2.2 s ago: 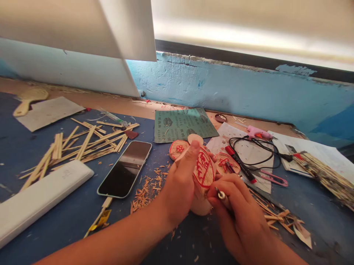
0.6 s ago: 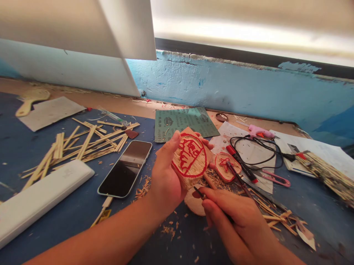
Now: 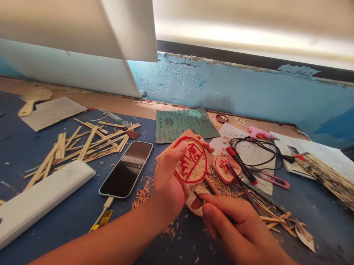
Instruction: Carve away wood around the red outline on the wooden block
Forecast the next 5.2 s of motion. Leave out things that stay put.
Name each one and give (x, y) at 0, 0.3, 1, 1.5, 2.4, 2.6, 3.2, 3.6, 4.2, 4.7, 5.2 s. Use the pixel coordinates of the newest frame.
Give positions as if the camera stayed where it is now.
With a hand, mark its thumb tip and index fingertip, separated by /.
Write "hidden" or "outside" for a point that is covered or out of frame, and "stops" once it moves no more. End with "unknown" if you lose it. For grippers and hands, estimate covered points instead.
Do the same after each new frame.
wooden block with red outline: (190, 160) (191, 162) (195, 161) (202, 162) (198, 164) (197, 159) (198, 163) (196, 161) (194, 158) stops
wooden-handled carving tool: (221, 211) (220, 212) (220, 210) (221, 209) (222, 207) (222, 209) (228, 208) (234, 204) (226, 210) (221, 211) (218, 210)
left hand: (188, 142)/(201, 142) (189, 145)/(199, 144) (201, 145)/(209, 143) (227, 164)/(228, 160) (204, 137)/(214, 145) (212, 150)/(218, 145) (200, 135)/(212, 144) unknown
right hand: (200, 209)/(200, 230) (200, 206)/(207, 233) (204, 206)/(199, 219) (203, 205)/(205, 226) (207, 203)/(203, 214) (205, 203)/(203, 219) (212, 203)/(204, 198) (207, 202)/(209, 198) (210, 207)/(206, 207) (209, 207)/(203, 228) (206, 209)/(204, 233)

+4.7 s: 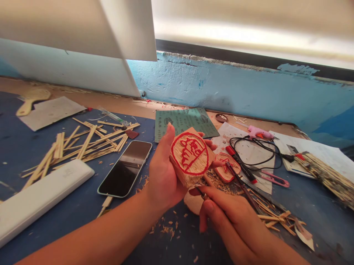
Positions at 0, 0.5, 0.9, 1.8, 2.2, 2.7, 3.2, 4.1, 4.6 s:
wooden block with red outline: (190, 156) (190, 157) (190, 157) (191, 161) (191, 163) (191, 163) (185, 153) (185, 155) (185, 156)
wooden-handled carving tool: (220, 210) (217, 209) (217, 209) (219, 221) (219, 224) (217, 224) (213, 213) (216, 212) (216, 211)
left hand: (169, 125)/(204, 130) (169, 125)/(205, 135) (173, 124)/(205, 130) (180, 137)/(204, 138) (181, 139)/(202, 138) (179, 139)/(203, 137) (174, 127)/(197, 133) (175, 132)/(193, 137) (175, 133)/(193, 140)
right hand: (208, 206)/(202, 227) (205, 208)/(203, 232) (206, 205)/(205, 232) (201, 214)/(189, 230) (203, 209)/(190, 230) (202, 211)/(188, 232) (198, 205)/(188, 215) (198, 210)/(193, 220) (198, 209)/(192, 224)

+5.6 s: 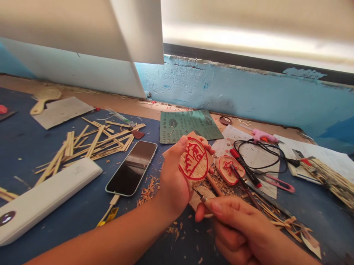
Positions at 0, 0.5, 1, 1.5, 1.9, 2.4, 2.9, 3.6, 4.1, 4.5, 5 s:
wooden block with red outline: (193, 159) (195, 161) (206, 157) (202, 162) (199, 158) (196, 158) (193, 154) (192, 153) (192, 153) (190, 151) (193, 154)
wooden-handled carving tool: (220, 213) (219, 207) (224, 208) (225, 209) (226, 204) (225, 210) (220, 219) (227, 201) (228, 195) (230, 195) (224, 203)
left hand: (186, 134)/(204, 143) (191, 136)/(204, 145) (228, 151)/(226, 175) (204, 127)/(222, 148) (194, 126)/(214, 135) (189, 130)/(209, 135) (181, 125)/(205, 134) (179, 126)/(203, 131) (177, 126)/(202, 135) (174, 125)/(197, 135) (179, 126)/(205, 133)
right hand: (208, 200)/(196, 220) (216, 203)/(204, 190) (209, 209)/(204, 224) (212, 212)/(201, 215) (212, 204)/(205, 200) (207, 205)/(200, 214) (210, 212)/(205, 222) (217, 197)/(212, 204) (217, 190)/(217, 191) (217, 191)/(217, 193) (213, 200)/(211, 208)

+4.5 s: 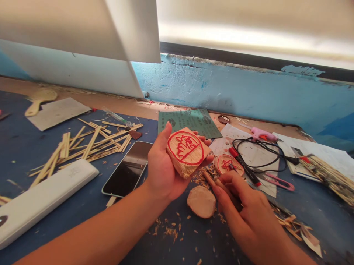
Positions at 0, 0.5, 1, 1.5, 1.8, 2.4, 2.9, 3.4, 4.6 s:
wooden block with red outline: (187, 151) (190, 154) (190, 153) (191, 153) (190, 154) (190, 154) (187, 159) stops
wooden-handled carving tool: (229, 194) (223, 204) (222, 204) (221, 207) (221, 207) (220, 206) (219, 211) (221, 213) (221, 215)
left hand: (171, 124)/(194, 134) (176, 125)/(202, 131) (175, 124)/(202, 131) (176, 125)/(203, 131) (176, 126)/(201, 132) (174, 125)/(201, 129) (171, 136)/(196, 140) (172, 138)/(194, 138) (172, 138)/(198, 138)
right hand: (215, 191)/(216, 193) (212, 200)/(210, 209) (213, 199)/(212, 217) (212, 200)/(212, 227) (211, 200)/(213, 228) (210, 201)/(212, 225) (205, 209)/(201, 219) (208, 212)/(203, 228) (207, 204)/(199, 225)

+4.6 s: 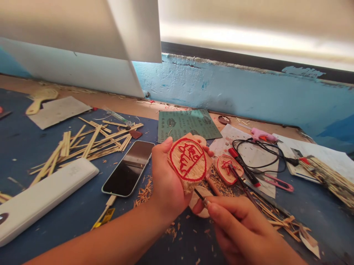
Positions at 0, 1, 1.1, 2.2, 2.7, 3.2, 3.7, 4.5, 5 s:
wooden block with red outline: (188, 160) (189, 161) (189, 162) (189, 163) (190, 164) (192, 164) (196, 165) (202, 172) (196, 160)
wooden-handled carving tool: (220, 215) (220, 214) (220, 216) (220, 217) (220, 218) (220, 219) (216, 212) (222, 211) (222, 206)
left hand: (172, 138)/(198, 138) (175, 140)/(196, 137) (174, 140)/(197, 137) (175, 142)/(198, 145) (176, 141)/(198, 146) (177, 141)/(203, 144) (188, 140)/(203, 144) (200, 140)/(223, 156) (185, 134)/(211, 137)
right hand: (207, 204)/(198, 224) (202, 209)/(199, 228) (204, 205)/(196, 228) (207, 202)/(192, 225) (207, 201)/(193, 226) (208, 201)/(194, 227) (212, 212)/(202, 197) (204, 208)/(201, 230) (205, 202)/(215, 218)

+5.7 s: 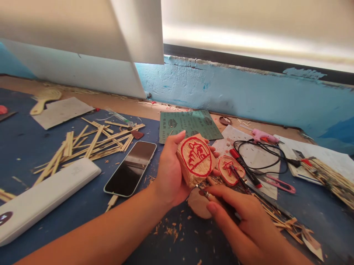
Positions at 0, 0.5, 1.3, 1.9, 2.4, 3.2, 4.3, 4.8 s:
wooden block with red outline: (196, 158) (196, 159) (189, 151) (191, 152) (194, 154) (206, 183) hidden (196, 186)
wooden-handled carving tool: (222, 205) (223, 210) (215, 208) (203, 245) stops
wooden-handled carving tool: (213, 183) (213, 183) (213, 183) (213, 183) (228, 182) (230, 181) hidden hidden
left hand: (185, 132)/(211, 137) (187, 134)/(210, 136) (180, 129)/(199, 131) (179, 129)/(202, 134) (177, 126)/(206, 132) (213, 173)/(220, 165) unknown
right hand: (209, 207)/(205, 210) (211, 209)/(201, 210) (208, 207)/(200, 202) (233, 178)/(228, 168) (225, 184)/(220, 174) (230, 184)/(228, 182) (208, 158)/(224, 192) (208, 160)/(221, 193)

